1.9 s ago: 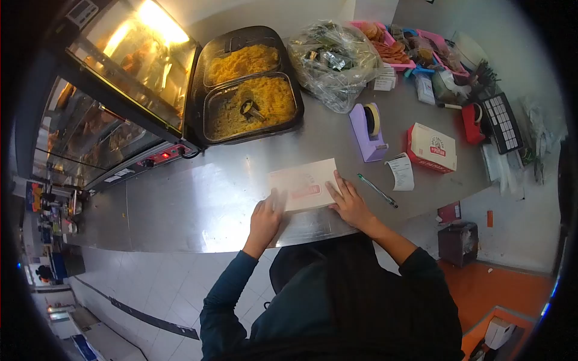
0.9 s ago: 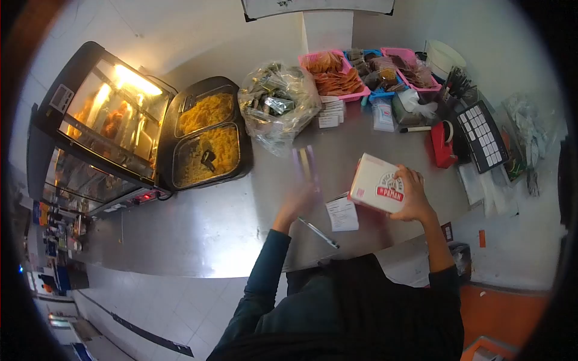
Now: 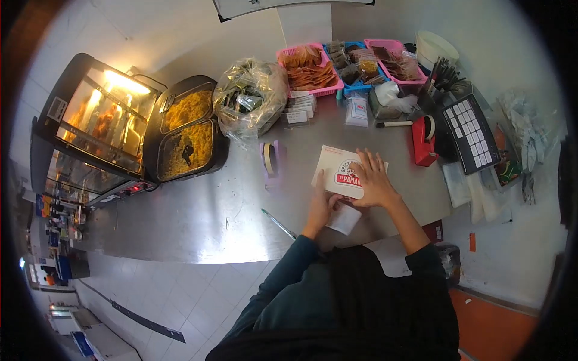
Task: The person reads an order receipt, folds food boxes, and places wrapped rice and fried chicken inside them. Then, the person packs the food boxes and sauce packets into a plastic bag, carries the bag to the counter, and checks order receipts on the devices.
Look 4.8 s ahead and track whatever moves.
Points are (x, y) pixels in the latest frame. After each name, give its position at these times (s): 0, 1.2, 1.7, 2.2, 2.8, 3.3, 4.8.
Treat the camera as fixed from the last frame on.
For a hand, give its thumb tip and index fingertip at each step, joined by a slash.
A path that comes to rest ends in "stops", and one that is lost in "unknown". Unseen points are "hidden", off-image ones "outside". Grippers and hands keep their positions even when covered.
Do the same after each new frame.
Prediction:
white and red food box: (346, 172) (345, 171) (348, 173) (361, 160) stops
white order label: (344, 218) (364, 185) (365, 183) (374, 166) (384, 159) stops
clear plastic carrier bag: hidden hidden hidden (483, 202) (483, 202) (485, 207) (521, 209)
left hand: (339, 196)/(319, 172) (298, 172)/(291, 151) (334, 167)/(330, 133) (346, 168)/(330, 157) (468, 100)/(465, 94) (473, 95)/(469, 95) (448, 120)/(438, 113)
right hand: (353, 197)/(351, 168) (374, 168)/(378, 158) (378, 172)/(391, 160) (408, 165)/(417, 154) (503, 212)/(509, 217) (506, 201)/(507, 197) (547, 213)/(546, 210)

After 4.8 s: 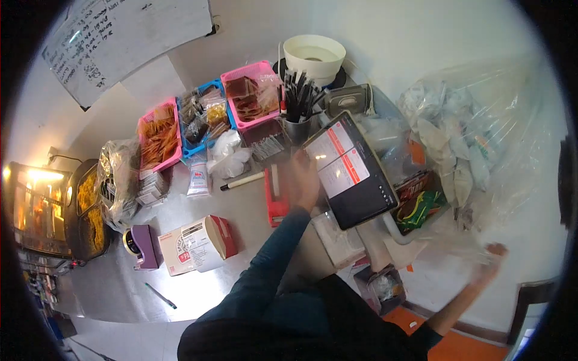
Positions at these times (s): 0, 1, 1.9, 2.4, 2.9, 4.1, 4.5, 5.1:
clear plastic carrier bag: (447, 255) (425, 298) (387, 263) (332, 292) (250, 312) (212, 308) (235, 285) (239, 278)
left hand: (314, 158)/(299, 151) (326, 151)/(299, 145) (353, 270)/(370, 249) (279, 292)/(281, 295) (249, 330)/(245, 320) (212, 321)/(216, 312) (226, 303)/(227, 286) (231, 304)/(233, 285)
right hand: (496, 254)/(495, 246) (477, 308)/(474, 280) (425, 246)/(407, 237) (398, 282)/(400, 269) (283, 335)/(282, 330) (230, 313)/(220, 305) (248, 284)/(249, 274) (228, 134)/(225, 130)

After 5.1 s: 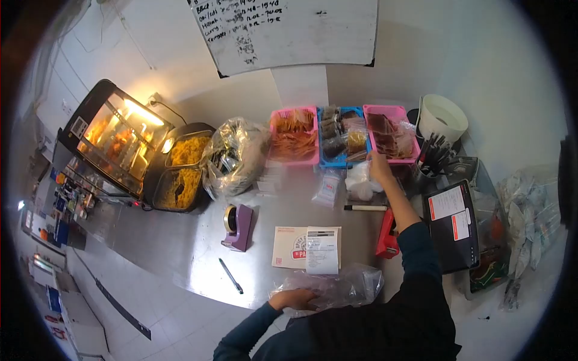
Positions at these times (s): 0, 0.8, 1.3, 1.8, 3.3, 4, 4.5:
white and red food box: (303, 247) (303, 247) (303, 248) (313, 291) (301, 293) (309, 295) (321, 276)
white order label: (322, 252) (322, 252) (324, 250) (338, 293) (322, 297) (331, 296) (339, 266)
clear plastic carrier bag: (330, 289) (323, 291) (309, 296) hidden (307, 299) (301, 292) (314, 278)
left hand: (319, 309)/(325, 294) (332, 298)/(336, 295) (289, 244)/(287, 232) (277, 298)/(283, 277) (262, 287)/(266, 273) (322, 307)/(334, 285) (339, 297)/(351, 273)
right hand: (371, 163)/(370, 159) (362, 294)/(358, 285) (328, 242)/(328, 239) (341, 279)/(337, 282) (354, 281)/(357, 263) (339, 300)/(338, 302) (339, 260)/(340, 255)

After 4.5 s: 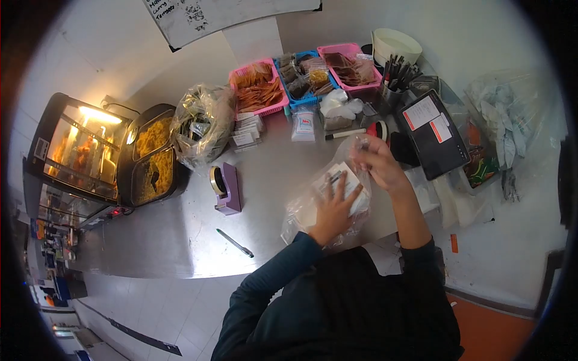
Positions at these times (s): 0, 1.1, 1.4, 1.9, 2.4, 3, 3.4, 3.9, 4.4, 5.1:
white and red food box: (331, 199) (329, 198) (310, 183) (302, 136) (337, 163) (340, 157) (326, 187) (314, 185) (317, 181) (321, 190)
white and red food box: hidden hidden hidden (273, 181) (348, 189) (352, 184) (350, 205) (339, 172) (345, 165) hidden
white order label: (343, 185) (347, 184) (330, 153) (331, 113) (334, 141) (336, 163) hidden hidden hidden hidden
clear plastic carrier bag: (327, 199) (328, 186) (319, 147) (307, 132) (337, 158) (334, 165) (322, 193) (318, 190) (321, 182) (317, 184)
left hand: (355, 216)/(359, 186) (302, 145)/(311, 116) (277, 166)/(293, 160) (295, 162)/(310, 154) (318, 175)/(295, 140) (324, 153)/(324, 151) (319, 171)/(325, 176) (319, 191)/(319, 185) (321, 191)/(321, 177) (316, 189)/(310, 184)
right hand: (353, 154)/(351, 150) (335, 164)/(323, 151) (378, 32)/(347, 24) (375, 30)/(373, 43) (319, 106)/(321, 113) (354, 214)/(346, 210) (371, 169)/(354, 166) (374, 108)/(375, 107) (371, 100)/(371, 100) (335, 141)/(339, 136)

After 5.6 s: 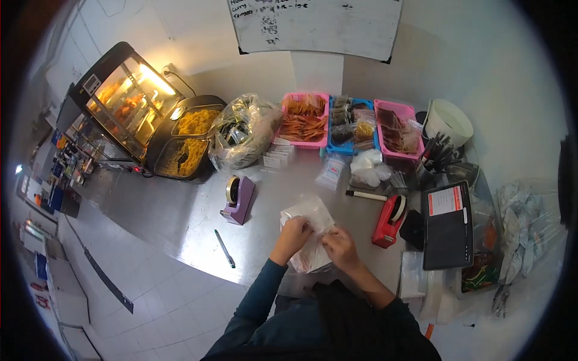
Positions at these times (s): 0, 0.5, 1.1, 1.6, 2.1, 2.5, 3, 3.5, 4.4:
white and red food box: (307, 239) (307, 239) (307, 239) (307, 239) (306, 235) (307, 233) (300, 231) (311, 225) outside
white and red food box: hidden hidden hidden hidden (296, 257) (282, 240) (281, 239) (295, 250) outside
clear plastic carrier bag: (308, 233) (311, 233) (313, 234) (315, 231) (310, 233) (304, 230) (298, 232) (310, 231) outside
left hand: (311, 230)/(308, 225) (303, 230)/(298, 220) (299, 230)/(295, 222) (304, 233)/(297, 228) (251, 224)/(248, 217) (225, 219)/(227, 219) (217, 201)/(217, 195) (223, 222)/(212, 211) outside
right hand: (324, 241)/(324, 240) (313, 240)/(308, 234) (314, 237)/(313, 230) (314, 237)/(312, 234) (318, 241)/(317, 237) (271, 264)/(269, 260) (264, 260)/(264, 256) (307, 231)/(326, 227) unknown

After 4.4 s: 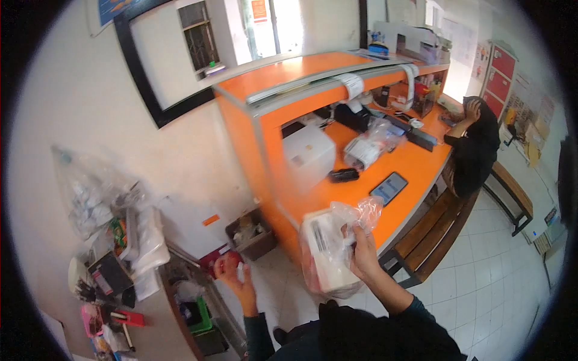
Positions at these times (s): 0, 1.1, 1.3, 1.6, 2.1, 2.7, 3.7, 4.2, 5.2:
white and red food box: (329, 250) (365, 195) (365, 195) (365, 195) (365, 195) (365, 195) (365, 195) (365, 195) hidden
white and red food box: (310, 269) hidden hidden hidden hidden hidden (369, 205) stops
white order label: (326, 239) (361, 188) (366, 181) (366, 181) (366, 181) (366, 181) (366, 181) (366, 181) hidden
clear plastic carrier bag: (336, 245) (365, 204) stops
white order label: (352, 85) (393, 160) (385, 172) (362, 220) (369, 206) (371, 192) (357, 189) hidden hidden
long paper receipt: hidden (357, 103) (357, 103) (357, 103) (357, 103) (357, 103) (362, 103) (365, 103) (399, 108)
left hand: (243, 268)/(220, 261) (377, 152)/(373, 130) (364, 162)/(368, 128) (337, 194)/(338, 163) (327, 189)/(323, 174) (372, 234)/(343, 235) (360, 176)/(335, 183) (368, 139)/(338, 135) (367, 124)/(367, 120)
right hand: (350, 227)/(340, 229) (407, 158)/(398, 138) (404, 176)/(393, 169) (393, 232)/(386, 236) (385, 204)/(379, 203) (409, 196)/(386, 191) (382, 123)/(383, 116) (356, 111)/(358, 98) (414, 125)/(413, 124)

